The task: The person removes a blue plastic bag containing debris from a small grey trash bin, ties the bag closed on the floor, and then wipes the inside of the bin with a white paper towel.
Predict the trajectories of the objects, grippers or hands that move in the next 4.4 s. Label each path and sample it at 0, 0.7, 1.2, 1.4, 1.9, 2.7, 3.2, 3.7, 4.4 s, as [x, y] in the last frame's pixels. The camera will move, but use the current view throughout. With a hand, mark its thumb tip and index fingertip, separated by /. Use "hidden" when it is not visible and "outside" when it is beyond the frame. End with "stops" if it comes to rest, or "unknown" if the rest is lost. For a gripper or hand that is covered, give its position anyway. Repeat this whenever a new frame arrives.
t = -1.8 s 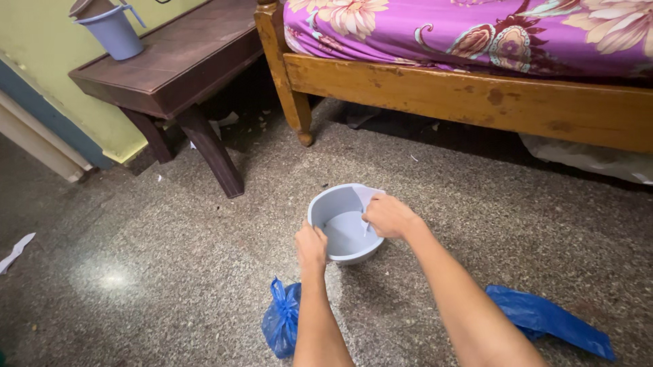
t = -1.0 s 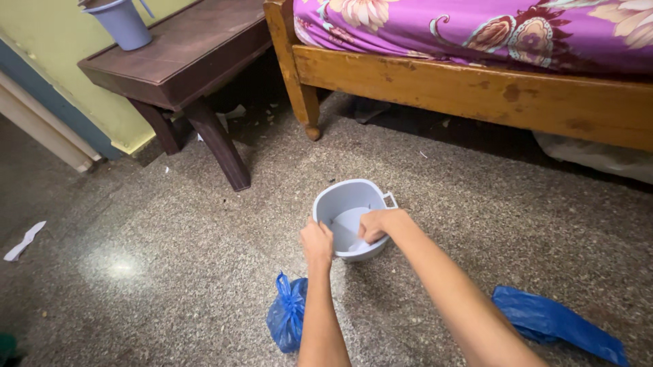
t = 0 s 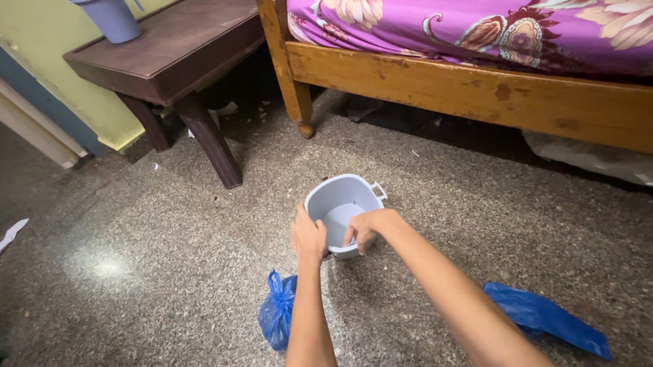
small grey trash bin: [345, 215] [342, 224] [344, 225] [347, 223] [355, 223] [354, 226] [352, 227] [354, 224] [349, 229]
white paper towel: [353, 243] [365, 251] [347, 249] [336, 238] [370, 246] hidden hidden [339, 248] [357, 260]
left hand: [318, 222]/[302, 204] [310, 214]/[302, 208] [312, 224]/[308, 231] [316, 227]/[311, 233] [321, 227]/[317, 230] [320, 232]/[317, 238] [320, 237]/[317, 243] [323, 237]/[314, 237] [321, 236]/[307, 209]
right hand: [365, 257]/[345, 249] [377, 255]/[363, 252] [350, 252]/[345, 251] [344, 245]/[337, 243] [377, 238]/[374, 232] [363, 243]/[359, 240] [369, 236]/[368, 235] [343, 250]/[336, 249] [366, 253]/[364, 248]

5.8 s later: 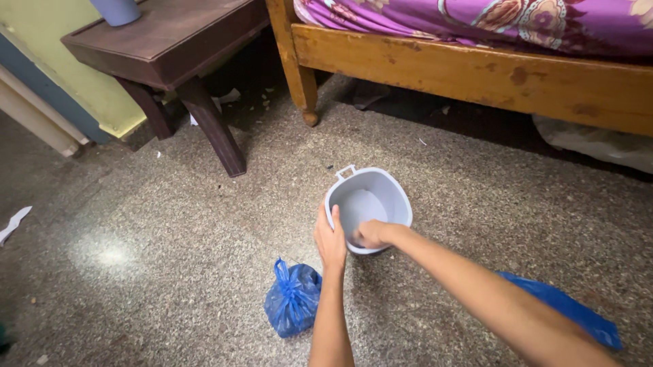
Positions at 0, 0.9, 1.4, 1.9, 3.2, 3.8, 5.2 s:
small grey trash bin: [368, 210] [361, 226] [361, 226] [359, 229] [363, 233] [360, 230] [386, 212]
white paper towel: [356, 236] [342, 244] [341, 233] [338, 235] [365, 251] [372, 244] hidden
left hand: [334, 206]/[326, 196] [326, 221]/[316, 216] [328, 224]/[324, 219] [324, 225]/[321, 219] [326, 227]/[325, 226] [326, 229]/[323, 227] [358, 223]/[344, 209]
right hand: [359, 244]/[360, 243] [354, 247]/[353, 245] [353, 237]/[343, 234] [335, 229]/[334, 227] [379, 256]/[372, 247] [375, 251]/[375, 246] [389, 235]/[391, 232]

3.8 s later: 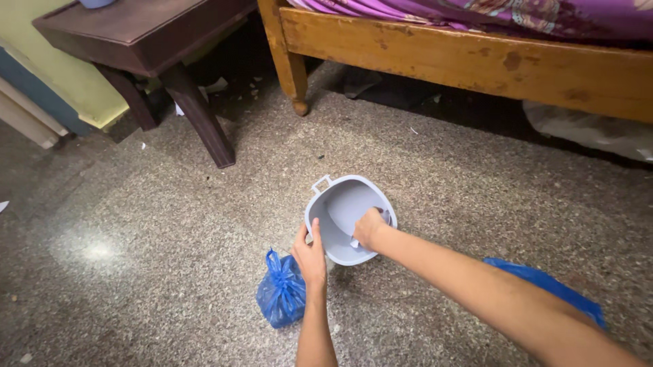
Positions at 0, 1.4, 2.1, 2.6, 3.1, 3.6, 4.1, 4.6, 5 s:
small grey trash bin: [350, 220] [375, 202] [379, 197] [377, 201] [368, 215] [363, 217] [371, 213] [376, 215] [376, 218]
white paper towel: [362, 234] hidden [370, 224] [376, 223] [358, 232] [360, 236] [374, 230] [395, 209] [363, 249]
left hand: [315, 220]/[312, 218] [347, 213]/[333, 200] [355, 219]/[333, 199] [341, 200]/[332, 176] [332, 198]/[325, 182] [329, 196]/[324, 184] [337, 191]/[336, 176] [341, 189]/[345, 173] [341, 192]/[345, 175]
right hand: [365, 241]/[365, 236] [379, 225]/[381, 222] [379, 226]/[369, 221] [389, 220]/[374, 217] [372, 239]/[364, 240] [374, 240]/[364, 244] [380, 226]/[374, 226] [391, 239]/[388, 236] [381, 255]/[368, 255]

